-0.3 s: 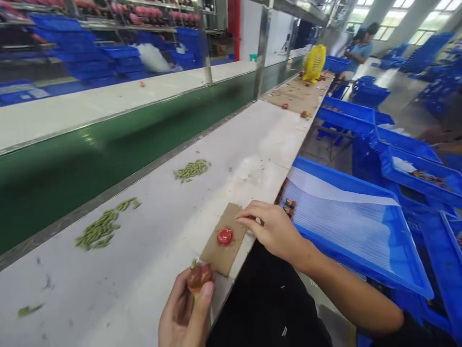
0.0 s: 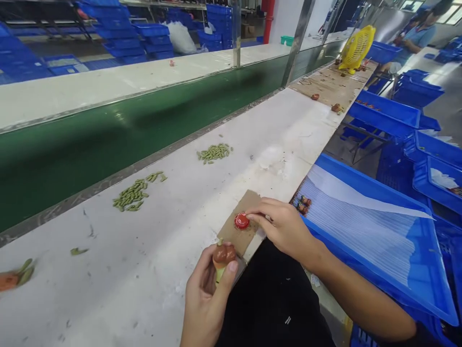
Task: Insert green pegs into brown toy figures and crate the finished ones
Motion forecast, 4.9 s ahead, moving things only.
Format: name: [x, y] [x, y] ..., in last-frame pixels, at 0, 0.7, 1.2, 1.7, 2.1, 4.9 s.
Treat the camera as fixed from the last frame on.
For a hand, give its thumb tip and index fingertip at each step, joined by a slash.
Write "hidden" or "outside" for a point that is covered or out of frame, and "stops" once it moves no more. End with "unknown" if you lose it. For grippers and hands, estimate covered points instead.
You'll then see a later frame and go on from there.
brown toy figure: [223, 258] [225, 262] [229, 261] [230, 264] [239, 260] hidden
small green peg: [244, 214] [242, 241] [239, 247] [238, 250] [249, 245] hidden
left hand: [234, 255]/[228, 252] [239, 259]/[235, 251] [242, 259]/[238, 251] [241, 263]/[240, 254] [250, 259]/[245, 252] unknown
right hand: [249, 214]/[242, 221] [241, 238]/[239, 240] [241, 243]/[237, 246] [240, 248]/[233, 255] [260, 256]/[247, 234] unknown

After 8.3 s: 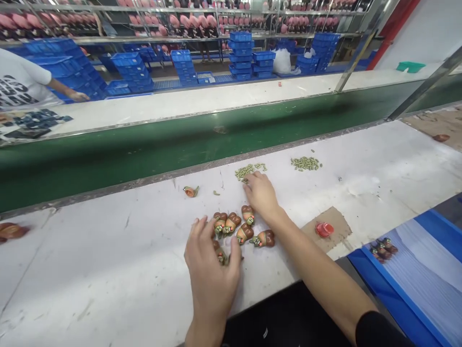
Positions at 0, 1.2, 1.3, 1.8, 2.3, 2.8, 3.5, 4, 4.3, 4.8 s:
brown toy figure: [264, 239] [324, 273] [325, 263] [327, 257] [322, 249] [322, 250] [325, 254] [324, 253] [314, 247] [307, 246]
small green peg: hidden [349, 266] [353, 264] [347, 256] [336, 223] [340, 226] [332, 240] [326, 242] [314, 236] [306, 234]
left hand: [232, 241]/[217, 219] [343, 281]/[327, 265] [339, 263]/[334, 270] [339, 256]/[336, 258] [326, 247]/[328, 248] [327, 250]/[330, 246] [330, 255]/[335, 253] [329, 255]/[334, 247] [315, 240]/[315, 245] [306, 239]/[307, 240]
right hand: [247, 185]/[242, 181] [347, 268]/[347, 265] [351, 264]/[348, 260] [345, 252]/[345, 253] [341, 223]/[337, 226] [342, 225]/[339, 227] [331, 238]/[333, 240] [326, 242]/[325, 246] [322, 182]/[314, 177] [308, 171]/[300, 173]

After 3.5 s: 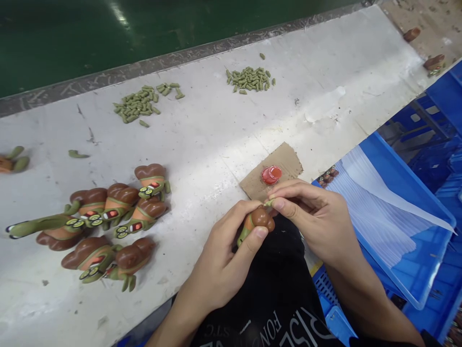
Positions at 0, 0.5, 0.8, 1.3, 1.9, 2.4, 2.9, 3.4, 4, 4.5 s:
brown toy figure: [258, 223] [256, 223] [243, 218] [233, 219] [228, 221] [221, 220] [246, 211] [247, 214] [232, 226] [257, 219]
small green peg: [269, 202] [260, 207] [246, 201] [234, 200] [227, 197] [220, 195] [242, 191] [243, 194] [223, 207] [256, 199]
small green peg: hidden hidden hidden [243, 92] [238, 129] [251, 140] [281, 171] [281, 172] [272, 216] [284, 172]
left hand: [266, 222]/[273, 217] [263, 225]/[273, 209] [242, 212]/[250, 209] [229, 213]/[240, 205] [249, 213]/[234, 202] [239, 216]/[230, 200] [259, 213]/[258, 204] [259, 215]/[258, 206] [269, 209]/[245, 218] [260, 219]/[259, 217]
right hand: [269, 199]/[270, 202] [260, 207]/[257, 214] [264, 111]/[252, 105] [249, 98]/[239, 104] [245, 125]/[241, 127] [241, 141]/[243, 142] [286, 168]/[280, 173] [285, 171]/[279, 174] [273, 218]/[272, 210] [289, 171]/[284, 174]

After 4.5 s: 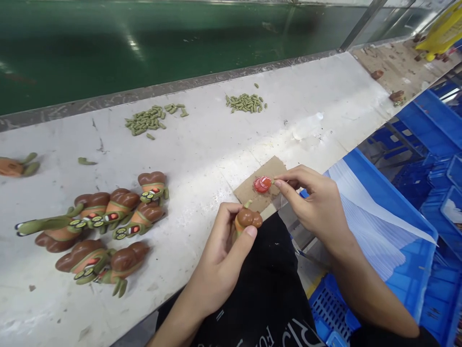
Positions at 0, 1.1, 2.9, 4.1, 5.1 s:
brown toy figure: [248, 222] [248, 219] [320, 179] hidden hidden
small green peg: [274, 181] [263, 207] hidden hidden hidden
brown toy figure: [152, 186] [152, 186] hidden [152, 187] [179, 234]
left hand: [251, 222]/[251, 221] [262, 222]/[259, 211] unknown
right hand: [278, 180]/[273, 184] [263, 206]/[262, 205] [325, 173]/[327, 173] [306, 116]/[300, 106] [164, 140]/[162, 149]

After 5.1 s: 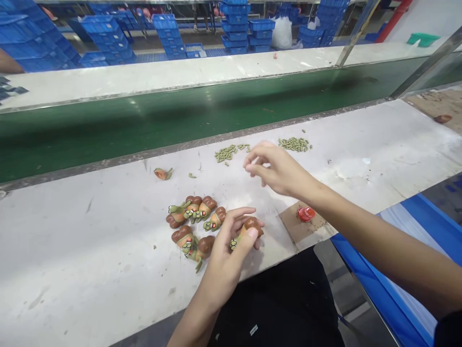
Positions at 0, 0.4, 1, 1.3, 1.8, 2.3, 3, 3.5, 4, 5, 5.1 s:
brown toy figure: [249, 231] [275, 248] [294, 246] [297, 244] [300, 237] [299, 235] [299, 236] [297, 234] [291, 229] [285, 230] [282, 230]
small green peg: [247, 168] [292, 240] [313, 244] [323, 219] [315, 206] [315, 221] [307, 226] [297, 226] [289, 219] [283, 217] [278, 216]
small green peg: hidden hidden hidden hidden hidden hidden hidden hidden [306, 145] [306, 234] [304, 233]
left hand: [255, 224]/[254, 216] [293, 237]/[294, 248] [307, 243]/[312, 253] [302, 236]/[301, 233] [303, 233]/[306, 233] [304, 236]/[305, 231] [307, 238]/[308, 234] [291, 231]/[298, 230] [288, 221]/[287, 230] [302, 230]/[290, 230] [301, 229]/[288, 229]
right hand: [246, 168]/[244, 173] [293, 240]/[291, 245] [310, 245]/[311, 245] [323, 219]/[321, 223] [320, 205]/[316, 211] [316, 218]/[315, 221] [307, 224]/[309, 227] [311, 211]/[308, 210] [307, 148]/[300, 146] [304, 235]/[308, 235] [303, 234]/[303, 229]

